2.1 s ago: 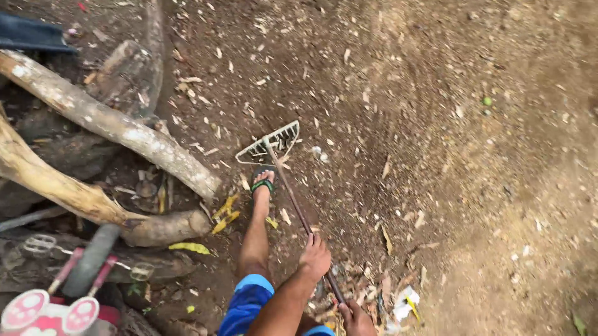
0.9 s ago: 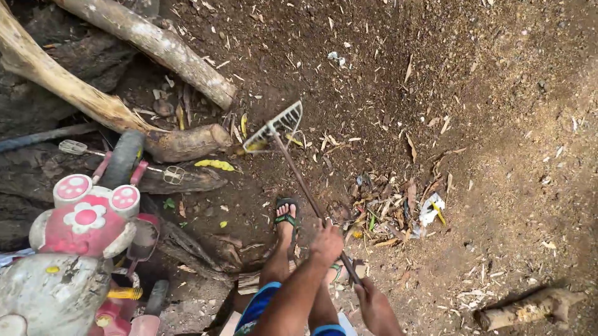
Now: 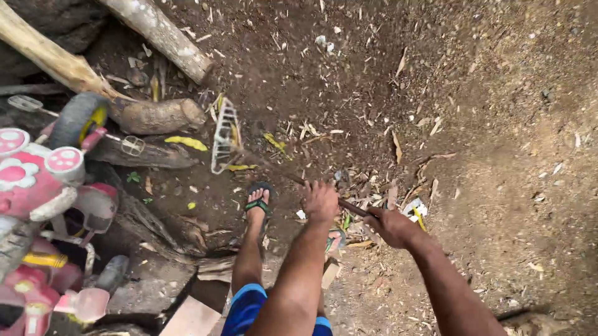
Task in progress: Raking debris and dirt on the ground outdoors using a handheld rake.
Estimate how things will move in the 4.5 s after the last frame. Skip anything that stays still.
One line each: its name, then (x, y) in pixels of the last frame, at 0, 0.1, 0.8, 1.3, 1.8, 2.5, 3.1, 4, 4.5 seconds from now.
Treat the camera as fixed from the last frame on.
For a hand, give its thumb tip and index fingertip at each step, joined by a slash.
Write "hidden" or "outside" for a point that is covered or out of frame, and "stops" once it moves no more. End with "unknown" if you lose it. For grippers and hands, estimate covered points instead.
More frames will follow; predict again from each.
rake with wooden handle: (285, 175) (308, 183) (390, 295) (416, 183) (404, 242) outside outside (436, 291) outside
crumpled white paper scrap: (414, 210) (414, 210) (414, 210) (414, 210) (414, 210) (414, 210) (414, 210) (414, 210) (404, 251)
pile of dry leaves and twigs: (369, 205) (369, 205) (375, 224) (401, 247) (401, 247) (386, 309) (389, 329) stops
long golden yellow leaf: hidden hidden hidden (375, 144) (372, 165) (377, 233) (381, 289) stops
yellow-green leaf: (275, 143) (275, 143) (358, 220) outside stops
left hand: (334, 198)/(328, 193) (353, 209)/(347, 202) outside (380, 223)/(382, 214) (371, 280)/(374, 270) outside outside (405, 320)/(403, 312) outside
right hand: (366, 220)/(367, 216) (389, 232)/(389, 232) unknown

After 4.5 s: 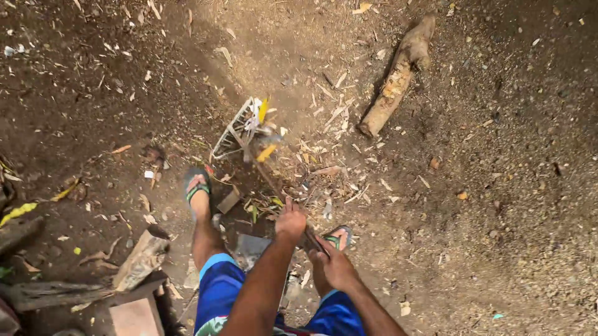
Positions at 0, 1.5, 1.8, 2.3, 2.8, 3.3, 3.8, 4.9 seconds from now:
rake with wooden handle: (269, 183) (429, 297) (478, 311) (515, 322) outside outside outside outside
crumpled white paper scrap: (254, 114) (345, 195) (376, 207) (402, 224) (445, 237) (480, 245) (506, 258) outside
pile of dry leaves and twigs: (313, 177) (341, 221) (378, 231) (406, 244) (451, 255) (484, 261) (511, 276) outside
long golden yellow leaf: (266, 153) (319, 167) stops
yellow-green leaf: (277, 202) (337, 257) (373, 269) (397, 286) (408, 298) stops
left hand: (303, 215)/(299, 208) (469, 321)/(453, 314) (497, 326)/(487, 319) (535, 335)/(523, 324) outside outside outside outside
right hand: (319, 254)/(317, 236) outside outside outside outside outside outside outside

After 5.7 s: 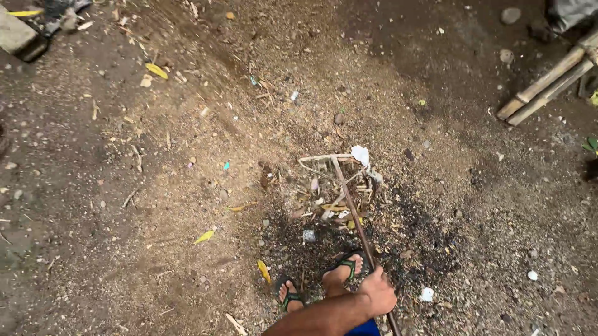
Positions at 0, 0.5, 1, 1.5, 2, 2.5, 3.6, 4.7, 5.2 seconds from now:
rake with wooden handle: (360, 229) (335, 205) (329, 182) (267, 107) (198, 18) outside outside outside outside
crumpled white paper scrap: (361, 155) (339, 154) (325, 143) (276, 94) (213, 10) outside outside outside outside
left hand: (384, 301)/(378, 302) (346, 248)/(348, 242) (330, 216)/(339, 200) (273, 129)/(282, 125) (211, 33)/(215, 34) outside outside outside outside

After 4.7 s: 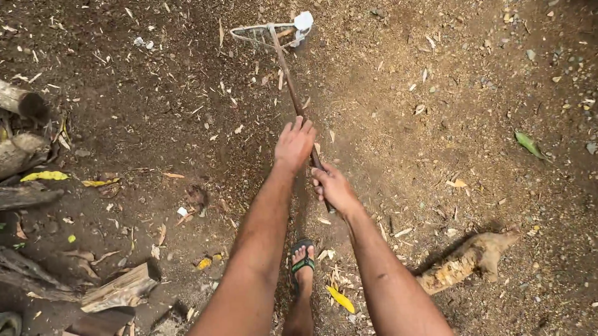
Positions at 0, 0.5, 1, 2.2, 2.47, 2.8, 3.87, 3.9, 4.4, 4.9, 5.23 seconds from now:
rake with wooden handle: (297, 105) (304, 150) (327, 228) outside (349, 297) (349, 243) outside outside outside outside outside
crumpled white paper scrap: (302, 25) (309, 68) (323, 122) (328, 172) (328, 172) (328, 172) (348, 287) (350, 291) outside outside outside
long golden yellow leaf: (341, 299) (341, 299) (341, 299) (341, 299) (341, 299) (341, 299) (341, 299) (341, 299) (358, 322) outside outside
left hand: (305, 144)/(309, 134) (316, 188)/(314, 183) (338, 259)/(334, 250) outside outside/(355, 329) (351, 280)/(350, 263) outside outside outside outside outside
right hand: (312, 172)/(310, 170) (321, 219)/(322, 203) (344, 309)/(344, 287) outside outside (357, 300)/(355, 280) outside outside outside outside outside

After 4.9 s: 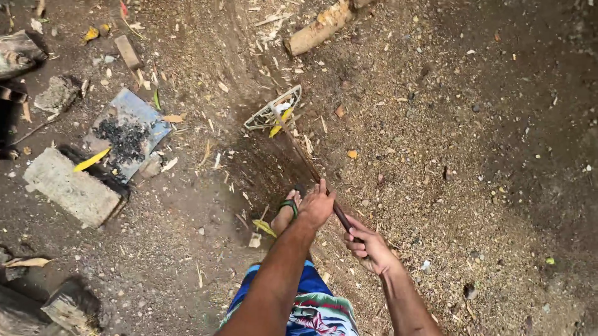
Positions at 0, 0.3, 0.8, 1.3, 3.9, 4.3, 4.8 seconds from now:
rake with wooden handle: (312, 171) (340, 218) (385, 289) outside outside (378, 322) (333, 276)
crumpled white paper scrap: (281, 108) (306, 148) (342, 209) (383, 264) (365, 291) (311, 245) (251, 216)
long golden yellow leaf: (280, 122) (307, 168) (340, 236) (364, 292) (350, 257) stops
left hand: (330, 206)/(333, 196) (360, 241)/(346, 225) (401, 322)/(410, 308) outside outside outside (370, 290)/(362, 288)
right hand: (351, 232)/(343, 217) (380, 281)/(371, 266) outside/(423, 335) outside unknown

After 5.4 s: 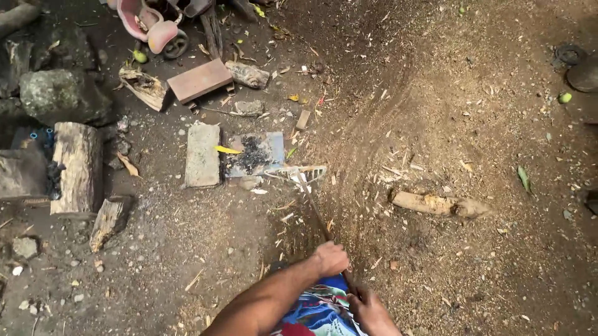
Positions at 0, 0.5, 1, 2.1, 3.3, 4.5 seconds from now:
rake with wooden handle: (325, 231) (339, 118) (310, 41) (310, 32) (318, 131) (309, 315)
crumpled white paper scrap: (301, 180) (313, 81) (288, 2) outside (315, 87) (317, 249)
small wooden block: (303, 119) (303, 119) (303, 119) hidden (303, 127) (298, 245)
left hand: (341, 266)/(337, 267) (357, 150)/(353, 152) (330, 69)/(327, 71) (322, 49)/(318, 46) (322, 159)/(322, 158) outside
right hand: (352, 295)/(357, 287) (371, 158)/(371, 160) (341, 65)/(343, 69) (326, 45)/(327, 46) (328, 162)/(327, 163) outside

